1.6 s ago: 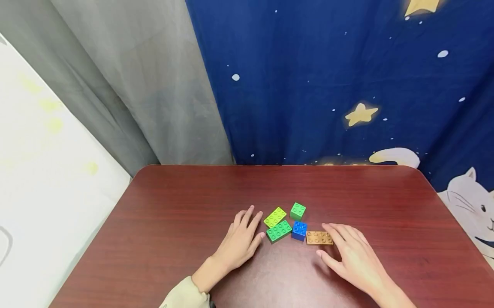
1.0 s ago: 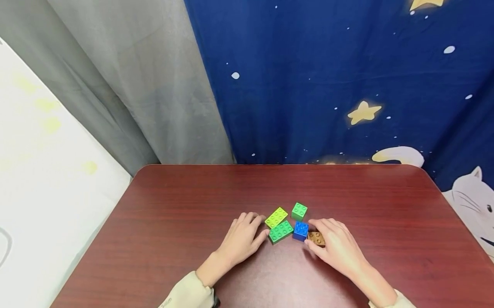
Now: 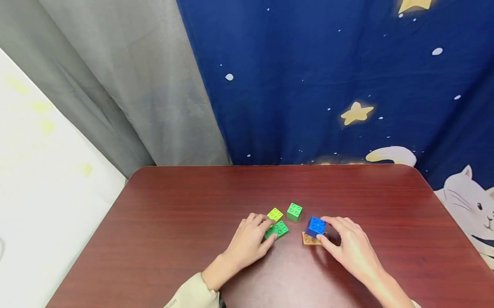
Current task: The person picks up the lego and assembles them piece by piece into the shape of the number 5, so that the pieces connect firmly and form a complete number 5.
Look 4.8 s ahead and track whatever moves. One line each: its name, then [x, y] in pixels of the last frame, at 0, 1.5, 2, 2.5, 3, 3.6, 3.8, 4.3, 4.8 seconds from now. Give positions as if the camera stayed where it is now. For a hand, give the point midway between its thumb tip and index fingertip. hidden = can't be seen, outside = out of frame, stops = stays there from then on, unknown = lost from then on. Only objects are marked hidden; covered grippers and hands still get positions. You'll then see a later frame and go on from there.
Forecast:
blue square brick: [316, 227] [331, 231] [329, 234] [323, 240] [319, 243] stops
left hand: [272, 231] [303, 241] [300, 242] [294, 249] [294, 251] [297, 246] [307, 242] [311, 247] [312, 247]
right hand: [316, 229] [329, 232] [327, 236] [321, 242] [316, 246] [317, 246] [316, 246] [317, 246] [319, 249]

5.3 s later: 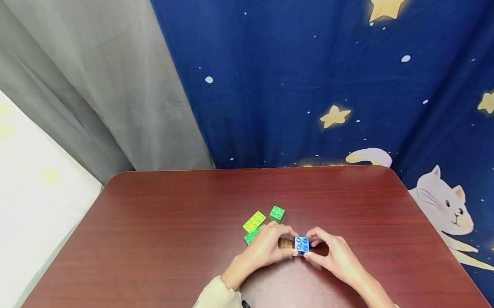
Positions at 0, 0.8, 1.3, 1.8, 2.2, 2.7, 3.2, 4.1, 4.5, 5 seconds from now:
left hand: [294, 247] [295, 248] [295, 246] [296, 247] [296, 246] [295, 246] [294, 246] [252, 220] [253, 221] [249, 219]

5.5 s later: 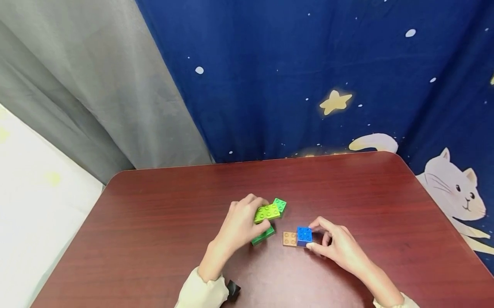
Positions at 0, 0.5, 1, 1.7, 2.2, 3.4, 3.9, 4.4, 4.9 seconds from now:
lime green flat plate: [267, 213] [293, 230] [298, 232] stops
left hand: [262, 215] [290, 231] [295, 234] [294, 235] [296, 236] [288, 237] stops

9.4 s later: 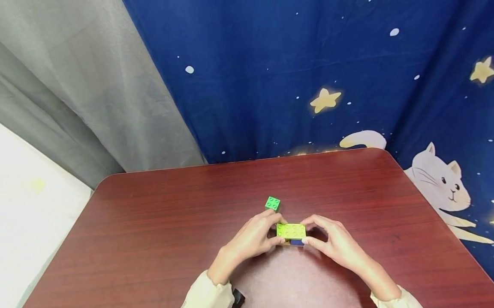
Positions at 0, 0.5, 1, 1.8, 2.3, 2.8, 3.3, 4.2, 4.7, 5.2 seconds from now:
left hand: [282, 235] [282, 234] [282, 234] [282, 235] [282, 235] [263, 218] [256, 217] [274, 232] [287, 234] [287, 233]

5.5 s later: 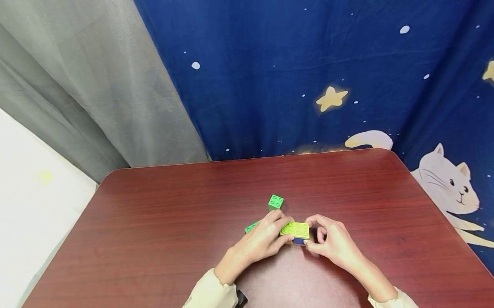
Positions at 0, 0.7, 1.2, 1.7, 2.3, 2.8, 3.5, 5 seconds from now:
lime green flat plate: [295, 230] [271, 212] [241, 210] stops
long green brick: [252, 227] [252, 227] [252, 227] [252, 227] [260, 234] [268, 231] [278, 245] [298, 245]
left hand: [290, 231] [266, 212] [236, 211] [244, 210] [255, 230] [270, 221] [284, 228] [288, 236]

